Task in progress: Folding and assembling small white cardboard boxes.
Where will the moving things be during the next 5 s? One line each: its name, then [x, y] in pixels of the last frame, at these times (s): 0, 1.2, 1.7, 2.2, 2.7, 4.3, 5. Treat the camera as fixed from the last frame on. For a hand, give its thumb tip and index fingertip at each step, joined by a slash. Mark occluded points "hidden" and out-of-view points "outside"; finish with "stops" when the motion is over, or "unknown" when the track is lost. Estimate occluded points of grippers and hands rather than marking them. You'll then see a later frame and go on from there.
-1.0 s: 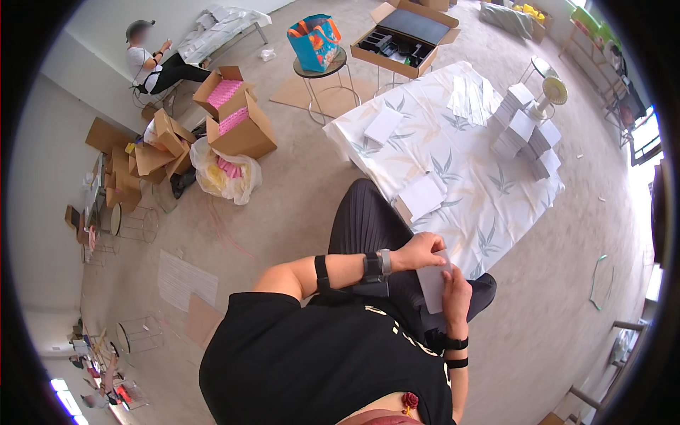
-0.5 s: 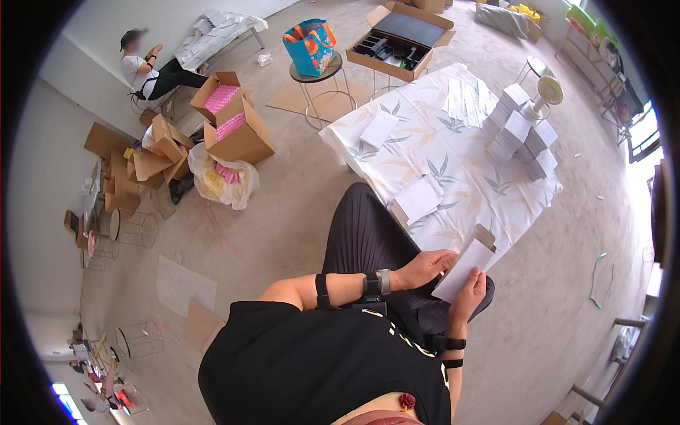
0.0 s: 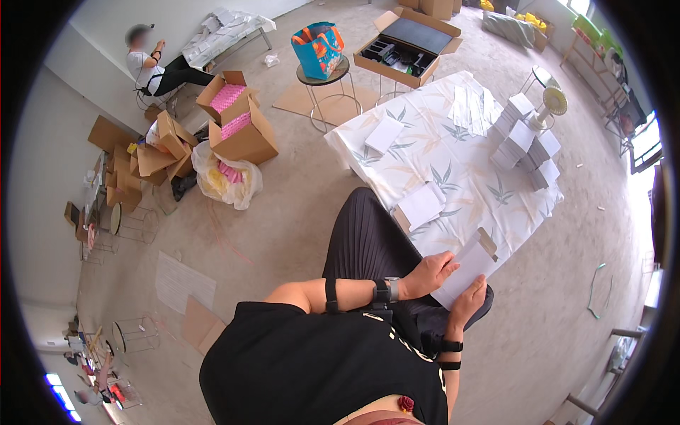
small white cardboard box: [465, 271] [439, 276] [435, 284] [427, 301] [421, 314] stops
left hand: [457, 265]/[451, 265] [445, 246]/[441, 248] [439, 263]/[445, 243] [433, 273]/[438, 270] [430, 275]/[430, 273] [440, 284]/[439, 285] [440, 289]/[437, 286]
right hand: [482, 277]/[472, 275] [469, 268]/[462, 267] [456, 286]/[470, 271] [454, 294]/[458, 284] [454, 292]/[453, 291] [452, 294]/[447, 289] [451, 289]/[449, 295]

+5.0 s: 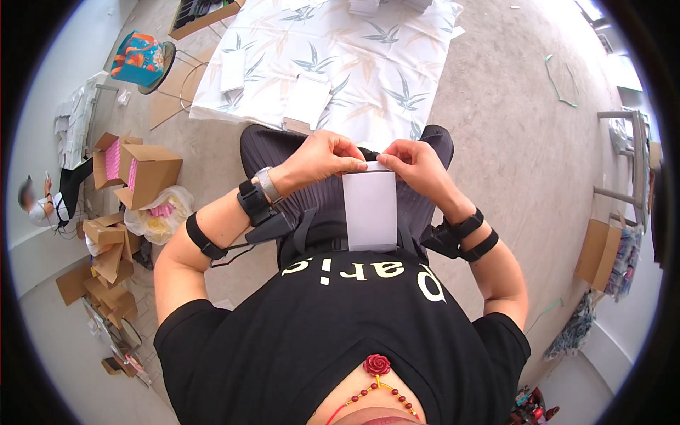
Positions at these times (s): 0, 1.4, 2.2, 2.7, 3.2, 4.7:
small white cardboard box: [370, 208] [371, 210] [371, 212] [372, 217] [371, 220] [279, 108]
left hand: [365, 167]/[362, 166] [358, 174]/[366, 166] [356, 179]/[363, 175] [351, 195]/[363, 182] [351, 194]/[363, 184] [284, 94]/[265, 95]
right hand: [380, 159]/[385, 166] [394, 170]/[388, 167] [389, 180]/[387, 175] [390, 195]/[386, 183] [387, 194]/[385, 185] [408, 178]/[406, 168]

